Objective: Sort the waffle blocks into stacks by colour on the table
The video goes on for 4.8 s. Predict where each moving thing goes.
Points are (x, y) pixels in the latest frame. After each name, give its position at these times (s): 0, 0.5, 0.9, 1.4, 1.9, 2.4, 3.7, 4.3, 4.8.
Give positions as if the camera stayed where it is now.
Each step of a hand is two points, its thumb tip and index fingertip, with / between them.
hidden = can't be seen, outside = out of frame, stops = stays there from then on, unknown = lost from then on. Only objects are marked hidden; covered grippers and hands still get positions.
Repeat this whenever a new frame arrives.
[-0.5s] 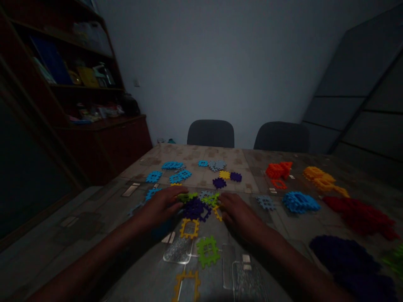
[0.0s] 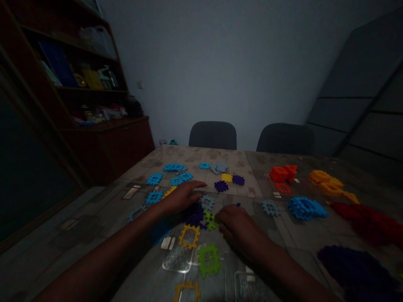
grey square waffle block: (207, 202) (203, 201) (207, 207) (233, 232) (254, 263) (256, 261) (258, 262) (269, 205) (270, 205)
grey square waffle block: hidden (176, 213) (175, 213) (172, 206) (237, 262) (240, 271) hidden hidden hidden
yellow pentagon waffle block: (225, 225) (231, 232) stops
left hand: (199, 196)/(205, 187) (174, 222)/(177, 208) (174, 220)/(174, 216) (176, 208)/(173, 196) (232, 260)/(238, 245) (227, 289)/(248, 256) (219, 250)/(228, 231) (217, 241)/(227, 228) (217, 241)/(229, 232)
right hand: (222, 226)/(218, 228) (206, 207)/(206, 198) (213, 205)/(208, 199) (239, 227)/(232, 221) (268, 260)/(255, 245) (271, 285)/(253, 241) (267, 292)/(252, 255) (276, 214)/(266, 200) (278, 216)/(267, 203)

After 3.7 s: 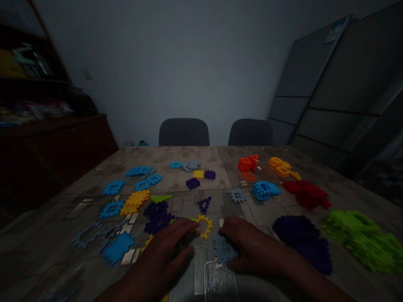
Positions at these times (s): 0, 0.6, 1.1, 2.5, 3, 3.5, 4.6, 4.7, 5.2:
grey square waffle block: (224, 248) (235, 194) (237, 194) (235, 195) (235, 194) (233, 196) (236, 196) stops
grey triangle waffle block: (59, 301) (59, 301) (59, 301) (59, 301) (59, 301) (59, 301) (59, 301) (59, 301) outside
left hand: (188, 248)/(197, 227) (185, 240)/(196, 224) (185, 240)/(197, 227) (183, 237)/(194, 225) (179, 229)/(191, 219) (128, 184)/(133, 174) (78, 246)/(88, 230) (74, 251)/(86, 233) outside/(52, 285)
right hand: (233, 273)/(220, 244) (242, 201)/(234, 190) (244, 202)/(236, 193) (242, 204)/(233, 192) (242, 205)/(232, 192) (235, 200)/(227, 190) (205, 255)/(191, 242) (205, 254)/(192, 242) outside

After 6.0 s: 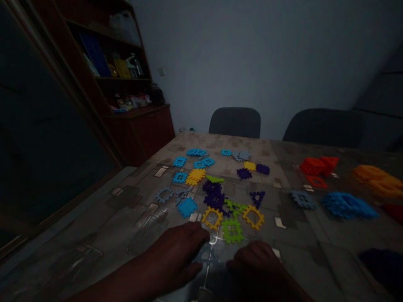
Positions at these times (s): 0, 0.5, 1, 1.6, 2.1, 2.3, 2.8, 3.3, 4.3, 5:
grey triangle waffle block: (207, 254) (218, 251) (232, 261) (240, 260) (239, 260) (238, 259) (224, 260) (216, 258) (216, 265) (225, 263)
grey triangle waffle block: (183, 245) (209, 250) (208, 244) (208, 237) (203, 247) (210, 252) (215, 260) hidden hidden hidden
grey triangle waffle block: (183, 195) (183, 195) (183, 195) (183, 195) (183, 195) (183, 195) (183, 195) (183, 195) (180, 194) (217, 241)
left hand: (195, 268)/(210, 250) (203, 255)/(209, 241) (218, 267)/(234, 253) (205, 244)/(209, 238) (189, 245)/(210, 236) (199, 258)/(204, 247) (195, 216)/(199, 222) (165, 184)/(165, 183) (182, 199)/(181, 195) (220, 250)/(228, 235)
right hand: (235, 275)/(235, 271) (244, 279)/(243, 265) (246, 268)/(243, 262) (249, 263)/(251, 254) (251, 260)/(250, 254) (251, 261)/(251, 254) (234, 268)/(237, 260) (227, 266)/(229, 261) (234, 258)/(220, 251) (247, 249)/(242, 247)

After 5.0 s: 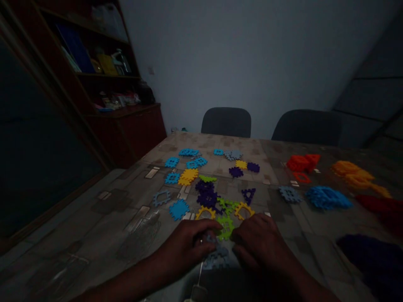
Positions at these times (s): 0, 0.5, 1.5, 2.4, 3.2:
grey triangle waffle block: (218, 259) (216, 257) (218, 257) (212, 266) (288, 218)
grey triangle waffle block: (210, 239) (214, 248) hidden hidden hidden
left hand: (213, 248)/(221, 232) (202, 252)/(214, 232) (206, 269)/(220, 246) (206, 234)/(213, 234) (206, 231)/(214, 229)
right hand: (239, 244)/(234, 243) (226, 254)/(225, 247) (236, 259)/(236, 259) (215, 255)/(216, 249) (301, 225)/(286, 212)

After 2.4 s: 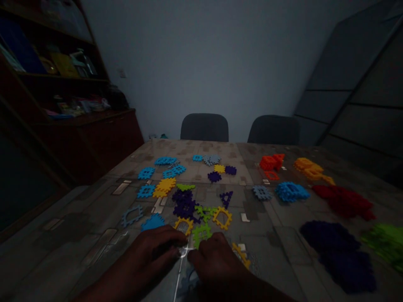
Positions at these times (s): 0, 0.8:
grey triangle waffle block: (189, 284) (262, 216)
right hand: (193, 270)/(194, 263) (273, 221)/(260, 210)

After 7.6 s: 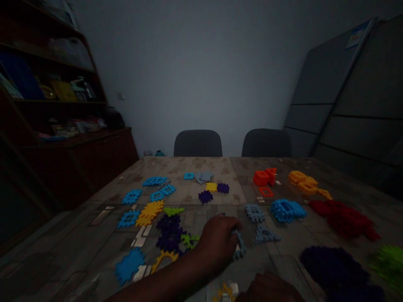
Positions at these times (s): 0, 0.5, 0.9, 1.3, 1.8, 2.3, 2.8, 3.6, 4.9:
grey pentagon waffle block: (238, 243) (235, 245) (234, 241) (233, 231) (237, 228) (235, 227) (240, 219) (241, 216) (242, 212)
yellow pentagon waffle block: (213, 249) (213, 249) (208, 256) (192, 260) stops
purple triangle waffle block: (218, 222) (218, 221) (213, 224) (197, 226) hidden hidden hidden hidden (193, 232)
left hand: (232, 240)/(242, 232) (219, 232)/(224, 222) (202, 247)/(212, 238) (188, 237)/(196, 234) (229, 218)/(233, 205) (233, 243)/(231, 219) (237, 228)/(237, 218) (236, 225)/(234, 215) unknown

